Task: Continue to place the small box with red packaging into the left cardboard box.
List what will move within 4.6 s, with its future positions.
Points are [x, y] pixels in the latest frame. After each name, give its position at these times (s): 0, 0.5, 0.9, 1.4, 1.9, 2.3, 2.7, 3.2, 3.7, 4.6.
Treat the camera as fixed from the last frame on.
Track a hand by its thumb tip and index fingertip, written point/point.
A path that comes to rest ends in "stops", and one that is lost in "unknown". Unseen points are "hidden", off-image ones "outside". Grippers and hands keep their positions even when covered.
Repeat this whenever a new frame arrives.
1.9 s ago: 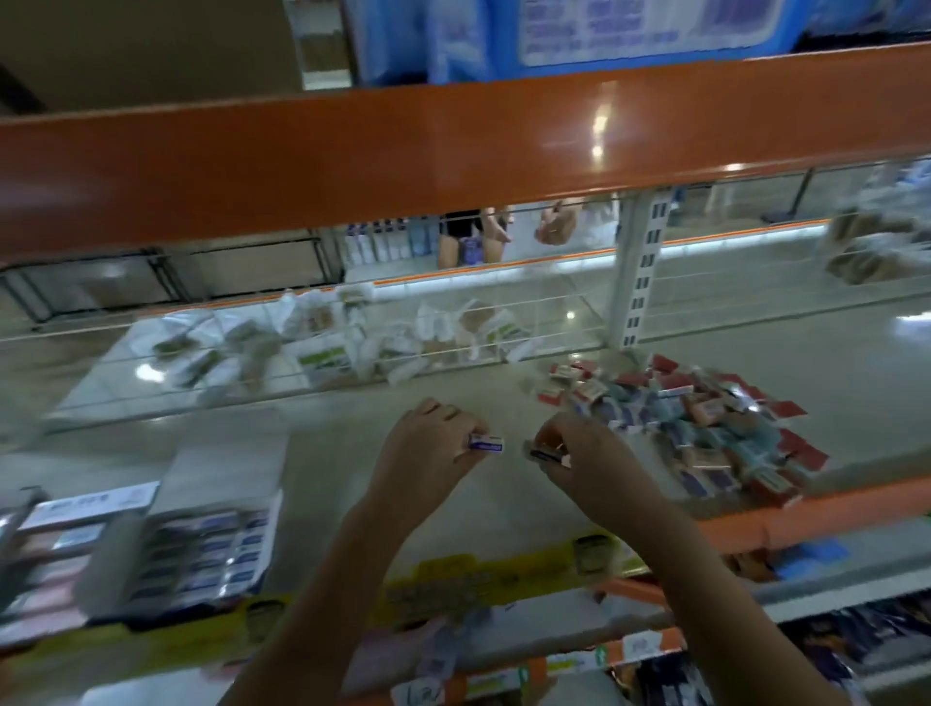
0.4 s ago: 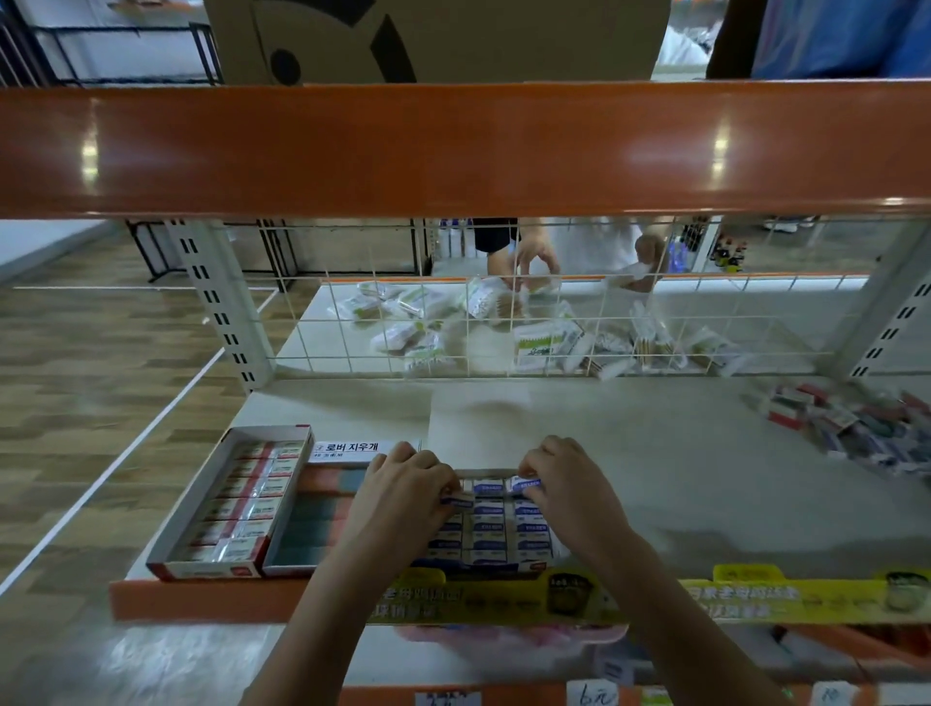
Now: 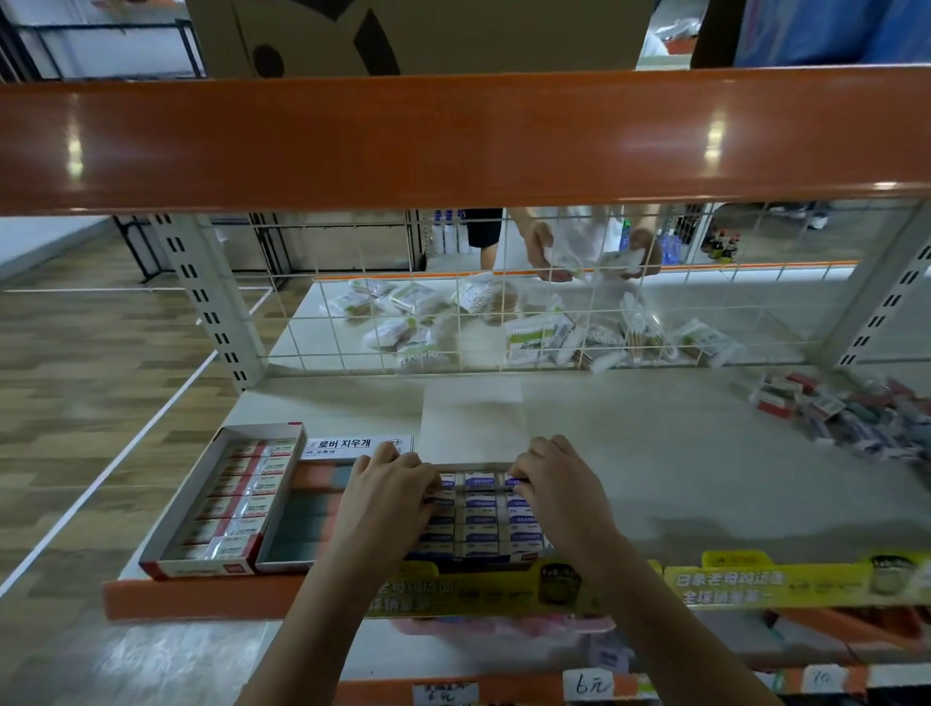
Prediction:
teal eraser: hidden hidden hidden hidden hidden hidden outside [809, 422] [456, 435] [307, 469]
teal eraser: hidden hidden hidden hidden hidden outside outside [855, 419] [530, 411] [382, 465]
left hand: [449, 481]/[449, 461] [449, 482]/[444, 463] [527, 428]/[522, 408] [866, 448]/[865, 411] outside outside outside [786, 411]/[800, 414] [433, 430]/[453, 420] [290, 468]/[303, 456]
right hand: [510, 469]/[503, 458] [515, 469]/[507, 461] [542, 453]/[529, 437] [917, 466]/[904, 438] outside outside outside [875, 430]/[866, 408] [541, 429]/[544, 407] [382, 446]/[376, 438]

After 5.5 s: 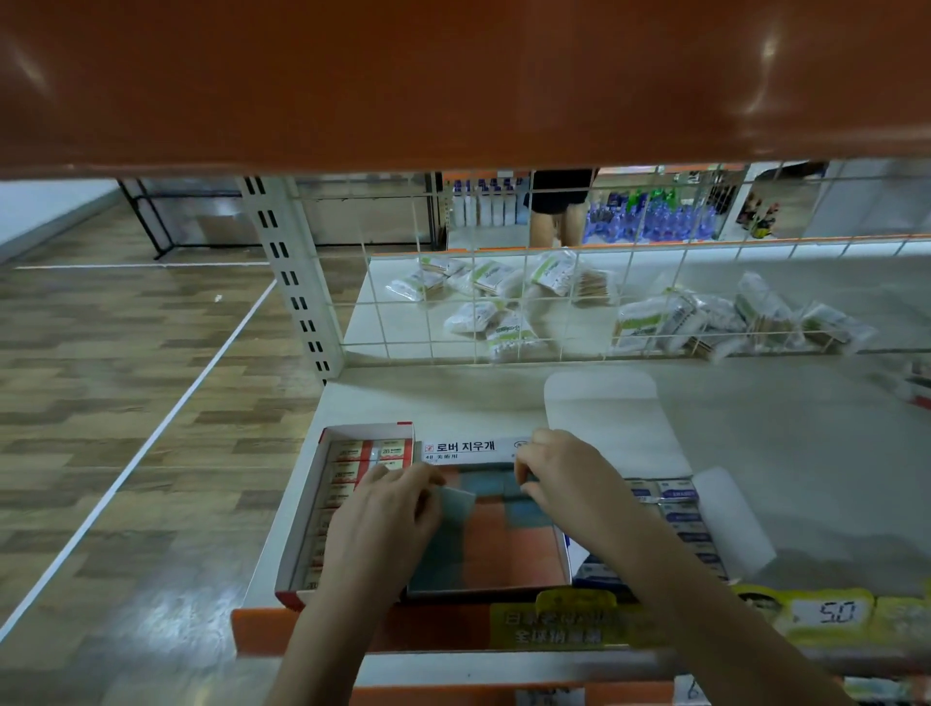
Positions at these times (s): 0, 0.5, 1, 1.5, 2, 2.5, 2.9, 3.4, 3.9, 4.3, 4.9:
small red-and-white eraser box: hidden hidden hidden hidden hidden hidden outside outside outside [789, 517] [369, 525]
small red-and-white eraser box: hidden hidden hidden hidden hidden hidden outside outside outside [845, 499] [475, 515]
left hand: [449, 481]/[449, 460] [465, 496]/[460, 463] [450, 498]/[445, 467] [540, 417]/[534, 398] outside outside outside outside outside [770, 505]/[780, 497] [351, 511]/[364, 504]
right hand: [516, 470]/[514, 469] [469, 555]/[473, 536] [472, 579]/[469, 566] [558, 447]/[542, 419] outside outside outside outside outside [838, 521]/[821, 486] [474, 522]/[447, 491]

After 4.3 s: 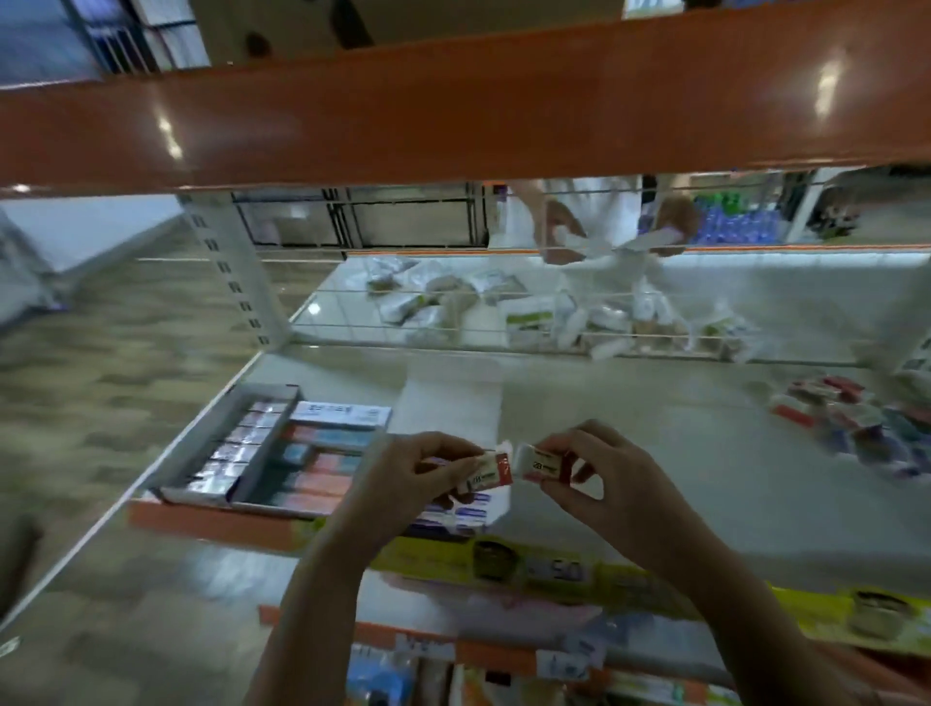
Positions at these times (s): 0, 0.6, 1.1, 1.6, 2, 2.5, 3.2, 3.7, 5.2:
small red-and-white eraser box: [489, 472] [194, 442] [144, 434] [140, 438] [151, 442] [223, 450] hidden hidden hidden
small red-and-white eraser box: [544, 464] [256, 441] [189, 458] [188, 468] [187, 478] hidden hidden hidden hidden
left hand: [477, 461]/[483, 454] [185, 431]/[190, 426] [129, 422]/[138, 417] [121, 429]/[133, 422] [144, 429]/[146, 422] [238, 442]/[242, 445] [453, 349]/[453, 324] [880, 446]/[858, 409] outside
right hand: [536, 482]/[530, 452] [256, 446]/[245, 423] [190, 463]/[192, 438] [186, 474]/[184, 455] [188, 456]/[195, 456] [242, 423]/[248, 415] [459, 365]/[464, 331] outside outside

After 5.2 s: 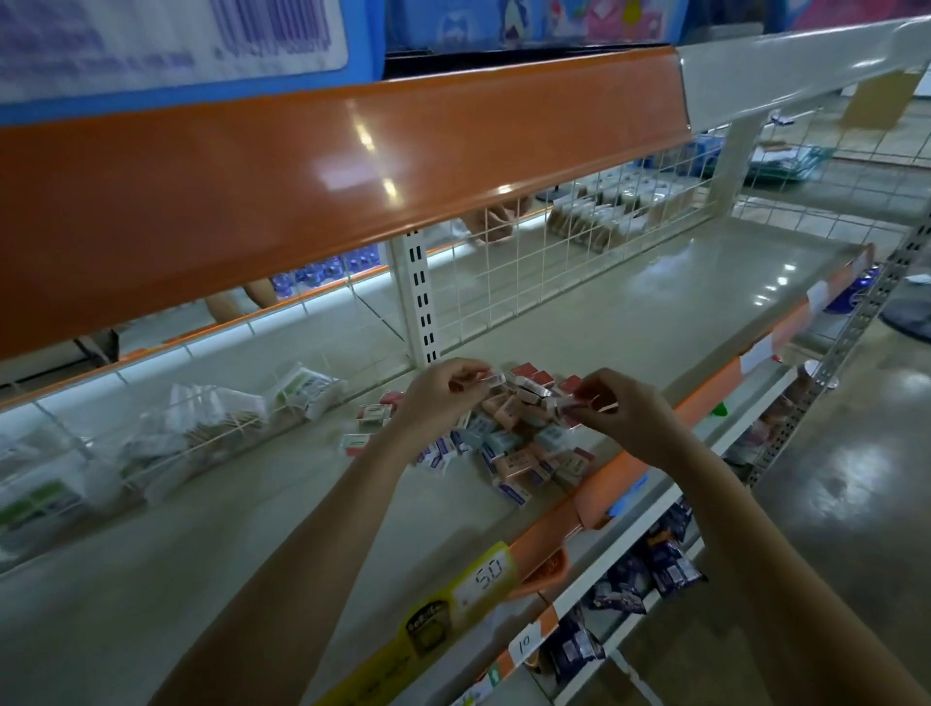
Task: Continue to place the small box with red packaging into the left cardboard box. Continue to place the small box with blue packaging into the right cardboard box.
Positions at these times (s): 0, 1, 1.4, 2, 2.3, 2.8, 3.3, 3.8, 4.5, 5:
small red-and-white eraser box: [489, 380] outside outside hidden hidden outside outside hidden hidden hidden
small red-and-white eraser box: [570, 403] outside outside outside outside outside hidden hidden hidden hidden
left hand: [491, 380]/[489, 365] outside outside unknown
right hand: [565, 412]/[572, 394] outside outside outside outside outside outside outside [358, 536]/[371, 488] [555, 405]/[553, 380]

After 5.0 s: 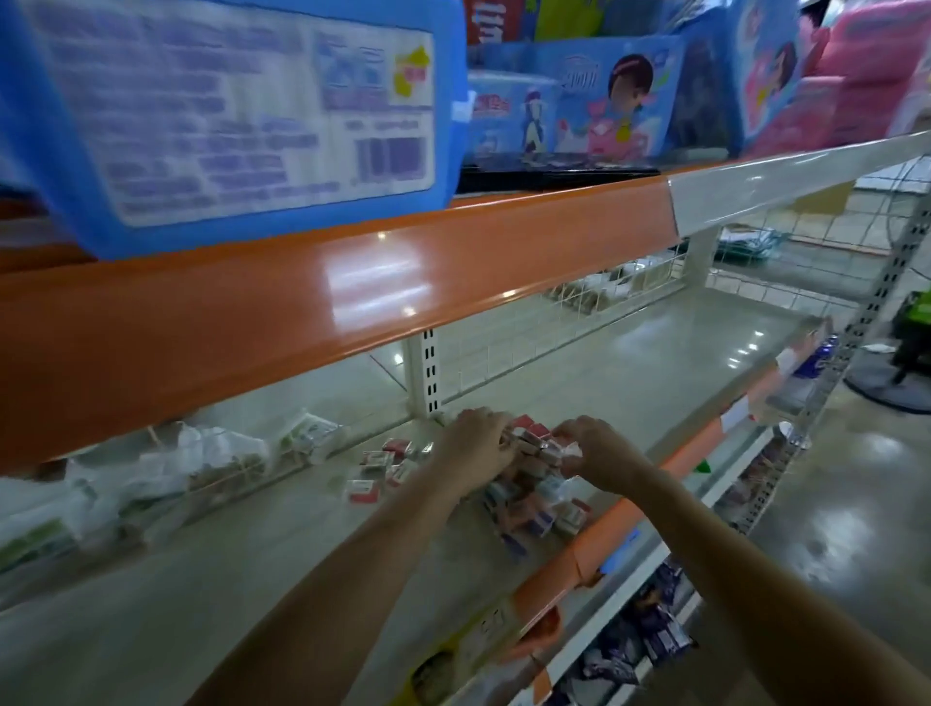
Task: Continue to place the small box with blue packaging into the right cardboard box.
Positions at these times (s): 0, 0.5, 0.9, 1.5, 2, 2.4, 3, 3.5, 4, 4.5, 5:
small red-and-white eraser box: hidden hidden hidden [526, 410] [386, 458] [108, 605] outside hidden hidden hidden hidden
small red-and-white eraser box: hidden [568, 437] [570, 434] [568, 421] [433, 457] [181, 586] outside hidden hidden hidden hidden
left hand: [514, 441]/[512, 418] [510, 414]/[514, 409] [509, 426]/[510, 422] [518, 407]/[521, 399] [357, 444]/[374, 475] [60, 602]/[86, 640] outside unknown
right hand: [556, 456]/[553, 432] [574, 436]/[558, 425] [574, 436]/[561, 423] [572, 423]/[562, 405] [444, 446]/[447, 477] [207, 562]/[190, 591] outside unknown

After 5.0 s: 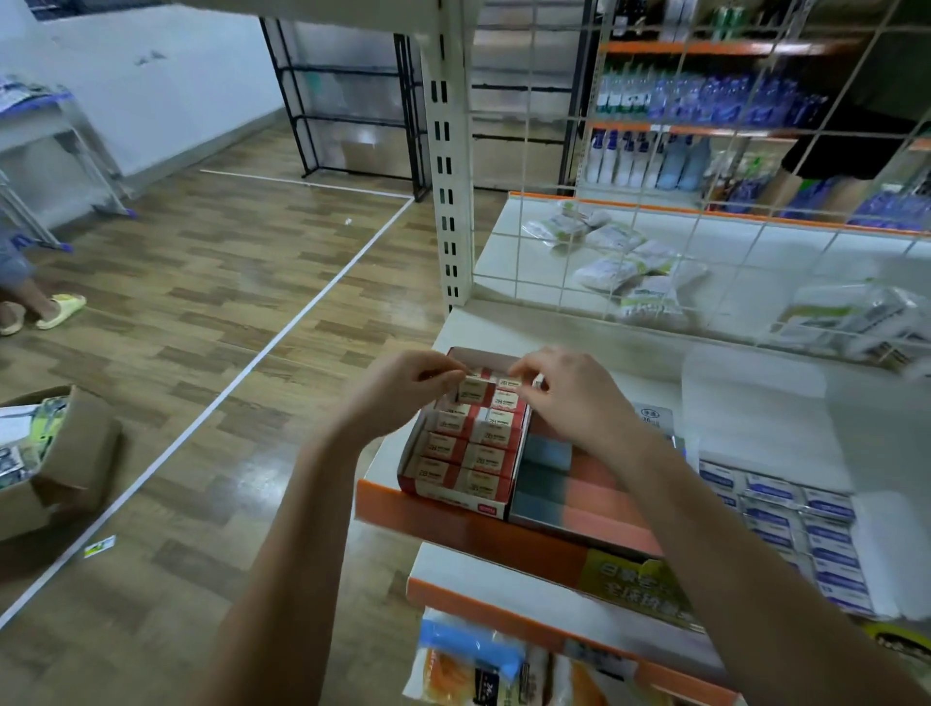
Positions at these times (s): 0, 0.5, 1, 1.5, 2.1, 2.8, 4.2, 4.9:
small red-and-white eraser box: [470, 389] [503, 392] hidden hidden hidden hidden hidden hidden
small blue-and-white eraser box: hidden hidden hidden hidden hidden hidden outside [763, 475]
small blue-and-white eraser box: hidden hidden hidden hidden hidden hidden outside [813, 509]
left hand: [462, 372]/[473, 372] [502, 393]/[506, 391] [599, 345]/[591, 324] outside outside outside outside [750, 450]/[764, 447]
right hand: [514, 379]/[505, 369] [526, 391]/[526, 373] [598, 359]/[596, 337] outside outside outside outside [810, 499]/[780, 472]

